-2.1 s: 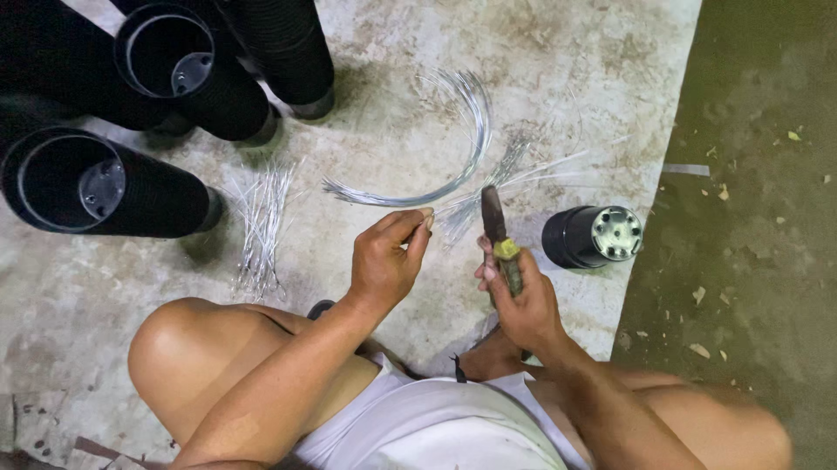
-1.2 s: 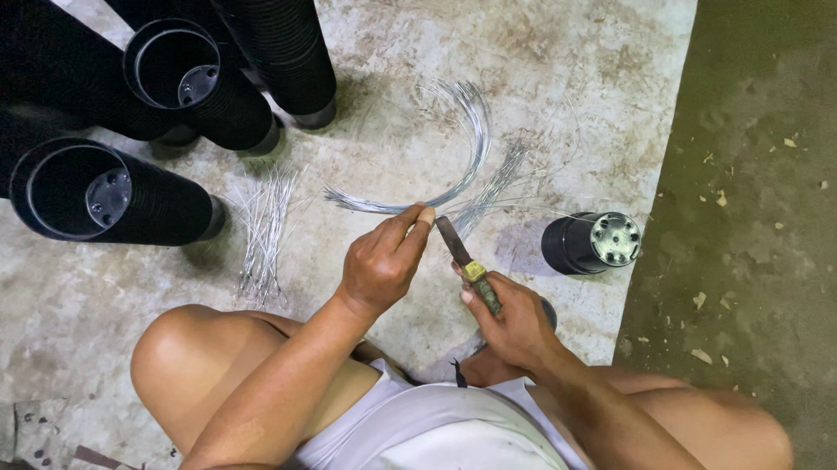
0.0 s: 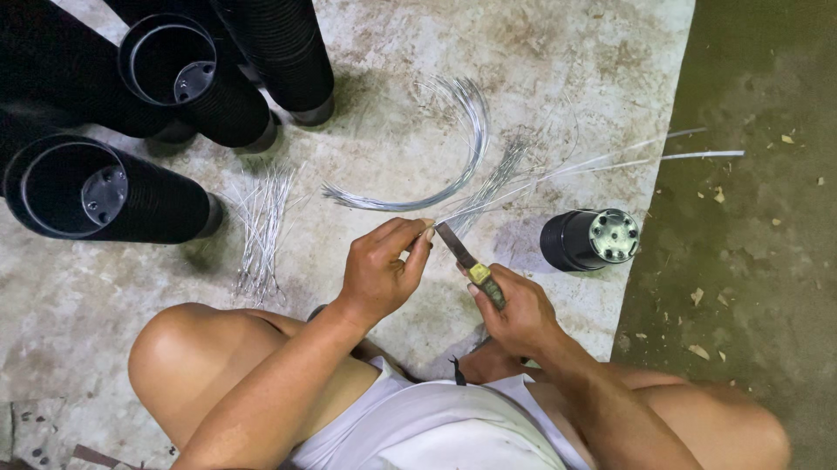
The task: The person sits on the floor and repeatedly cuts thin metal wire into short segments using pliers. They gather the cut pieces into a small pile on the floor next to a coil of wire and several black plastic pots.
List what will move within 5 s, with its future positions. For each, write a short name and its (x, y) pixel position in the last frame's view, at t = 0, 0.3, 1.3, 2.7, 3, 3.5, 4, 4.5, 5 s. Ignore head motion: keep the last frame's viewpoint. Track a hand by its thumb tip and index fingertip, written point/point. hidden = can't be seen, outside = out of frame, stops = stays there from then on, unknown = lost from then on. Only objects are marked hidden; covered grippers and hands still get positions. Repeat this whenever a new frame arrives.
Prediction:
three-strand wire hanger: (549, 176) (560, 179) (523, 197) (504, 187) (506, 184) (509, 183) (526, 176) (535, 175) (547, 180)
left hand: (426, 235)/(429, 222) (428, 238)/(432, 229) (426, 243)/(430, 213) (438, 246)/(432, 217) (434, 238)/(430, 227) (430, 239)/(432, 239) (426, 235)/(428, 232) (428, 236)/(429, 235) (431, 232)/(436, 232)
right hand: (475, 292)/(468, 274) (478, 291)/(475, 278) (470, 296)/(465, 276) (503, 286)/(502, 262) (506, 287)/(499, 254) (501, 288)/(493, 260) (474, 299)/(458, 284) (471, 301)/(468, 289) (470, 300)/(472, 284)

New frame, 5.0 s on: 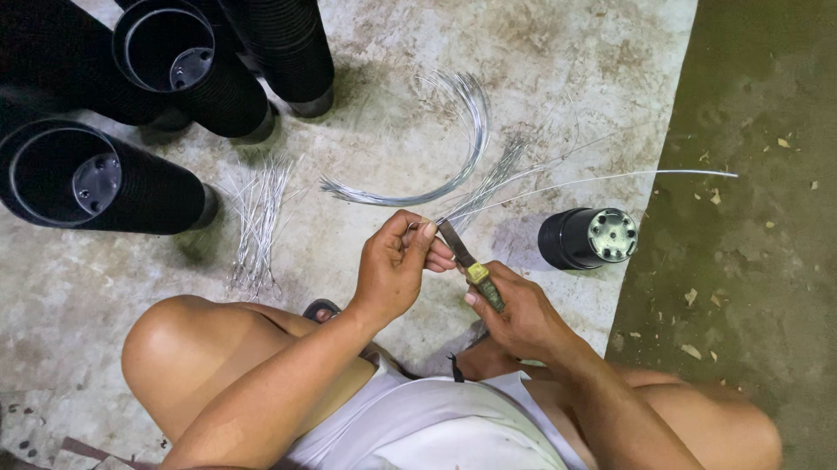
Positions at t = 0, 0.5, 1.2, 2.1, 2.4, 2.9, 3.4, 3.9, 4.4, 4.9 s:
three-strand wire hanger: (549, 181) (539, 153) (539, 157) (554, 141) (553, 139) (548, 131) (545, 136) (578, 214) (573, 220) (562, 180)
right hand: (468, 298)/(470, 283) (467, 297)/(466, 283) (467, 299)/(468, 283) (467, 297)/(465, 281) (468, 295)/(462, 271) (469, 293)/(463, 271) (472, 292)/(464, 279) (472, 294)/(463, 281) (469, 292)/(464, 276) (471, 287)/(474, 260)

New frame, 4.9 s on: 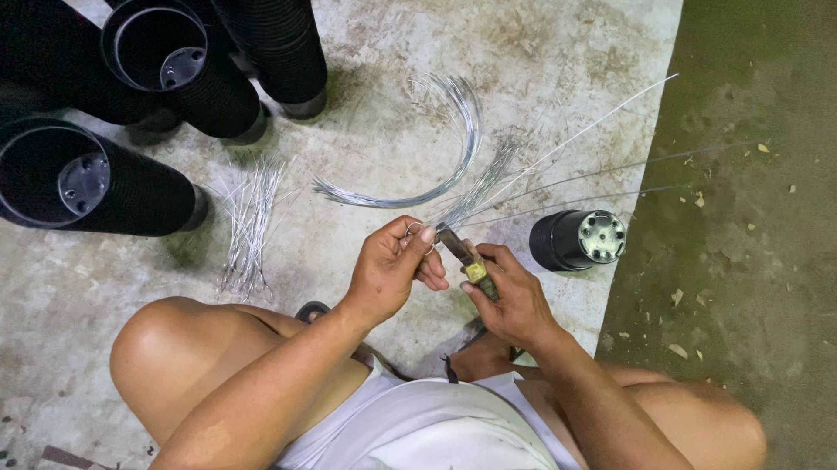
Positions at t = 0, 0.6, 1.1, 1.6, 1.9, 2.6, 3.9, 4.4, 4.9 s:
pliers with yellow and pink handles: (472, 268) (475, 266) (465, 271) (485, 246) (583, 201) (612, 221) (600, 228) stops
three-strand wire hanger: (556, 183) (539, 171) (540, 188) (552, 178) (511, 204) (557, 241) (523, 207) (523, 209) (526, 217)
left hand: (427, 233)/(435, 244) (430, 233)/(437, 242) (425, 233)/(427, 235) (427, 231)/(436, 233) (421, 238)/(431, 244) (432, 245)/(441, 233) (461, 276)/(463, 275) (459, 275)/(462, 283) (459, 281)/(454, 290)
right hand: (466, 288)/(469, 261) (465, 291)/(459, 273) (457, 295)/(458, 285) (483, 276)/(478, 256) (570, 225)/(587, 230) (581, 224)/(607, 212) (468, 263)/(465, 264) (471, 261)/(468, 261) (520, 221)/(516, 217)

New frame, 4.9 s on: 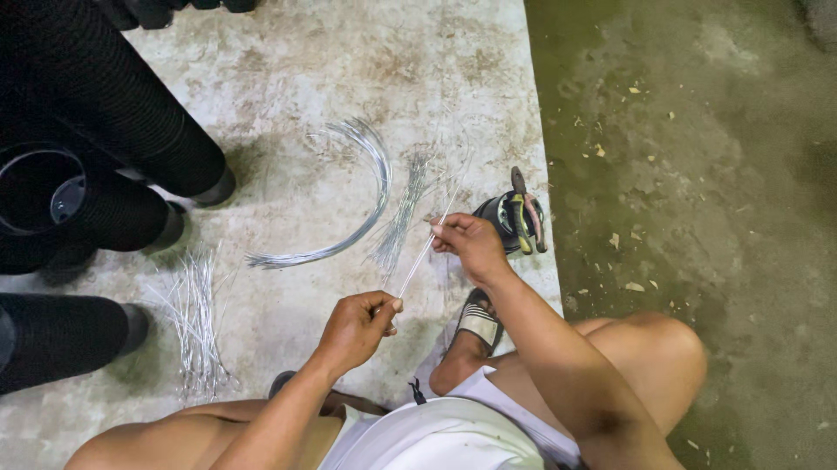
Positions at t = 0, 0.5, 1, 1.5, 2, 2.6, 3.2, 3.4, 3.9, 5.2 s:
three-strand wire hanger: (439, 225) (453, 246) (364, 258) (180, 315) hidden hidden hidden hidden hidden hidden
long thin silver wire: hidden hidden hidden hidden hidden hidden hidden (386, 158) (322, 280) (318, 356)
left hand: (399, 305)/(399, 315) (401, 318)/(400, 319) (307, 317)/(305, 314) (171, 359)/(165, 361) (346, 268)/(341, 253) (402, 210)/(403, 202) (399, 187)/(407, 178) (389, 167)/(391, 159) (320, 289)/(319, 272) (317, 273)/(328, 259)
right hand: (438, 229)/(434, 227) (489, 194)/(487, 194) (434, 228)/(431, 218) (410, 265)/(409, 256) (413, 284)/(406, 257) (416, 286)/(408, 262) (417, 292)/(408, 268) (403, 257)/(410, 233) (456, 220)/(456, 204) (356, 374)/(341, 376)

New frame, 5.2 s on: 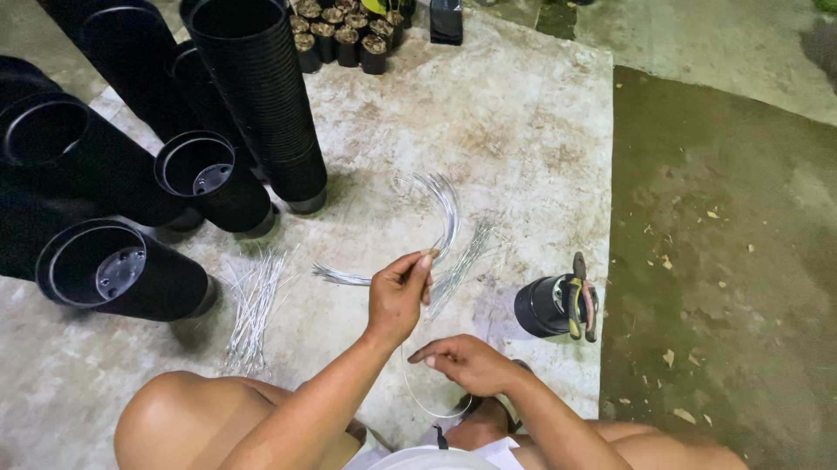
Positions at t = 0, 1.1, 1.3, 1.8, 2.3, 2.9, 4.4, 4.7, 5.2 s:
long thin silver wire: (407, 333) (470, 290) (452, 289) (429, 308) (439, 291) (448, 293) (418, 283) (417, 279) (424, 279)
left hand: (427, 262)/(436, 255) (464, 295)/(468, 291) (452, 277)/(460, 274) (415, 250)/(429, 247) (374, 235)/(388, 233) (356, 243)/(371, 238) (462, 308)/(463, 309) stops
right hand: (429, 363)/(413, 362) (480, 286)/(482, 276) (472, 297)/(481, 272) (438, 319)/(437, 311) (492, 310)/(498, 302) (519, 314)/(523, 305) (469, 311)/(466, 315) stops

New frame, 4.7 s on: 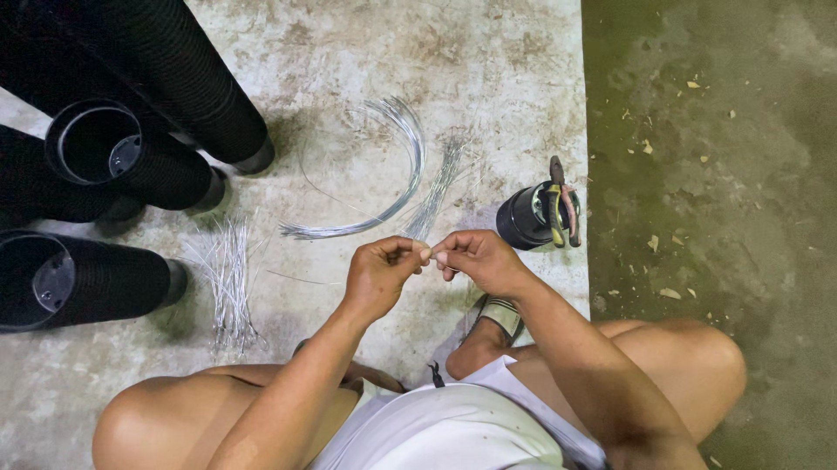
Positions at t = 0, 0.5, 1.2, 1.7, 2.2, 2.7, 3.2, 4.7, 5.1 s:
long thin silver wire: (374, 235) (382, 232) (400, 228) (398, 239) (397, 236) (389, 224) (390, 224) (524, 246) (359, 185)
left hand: (425, 253)/(427, 253) (425, 252)/(427, 252) (422, 264)/(417, 274) (421, 264)/(415, 275) (423, 264)/(423, 277) (421, 264)/(416, 271) (422, 267)/(420, 273) (445, 306)/(449, 298) (363, 227)/(377, 225)
right hand: (440, 258)/(434, 259) (438, 254)/(437, 259) (436, 267)/(437, 266) (445, 260)/(433, 262) (437, 268)/(435, 264) (444, 272)/(433, 258) (434, 264)/(432, 265) (603, 164)/(616, 186) (479, 217)/(475, 217)

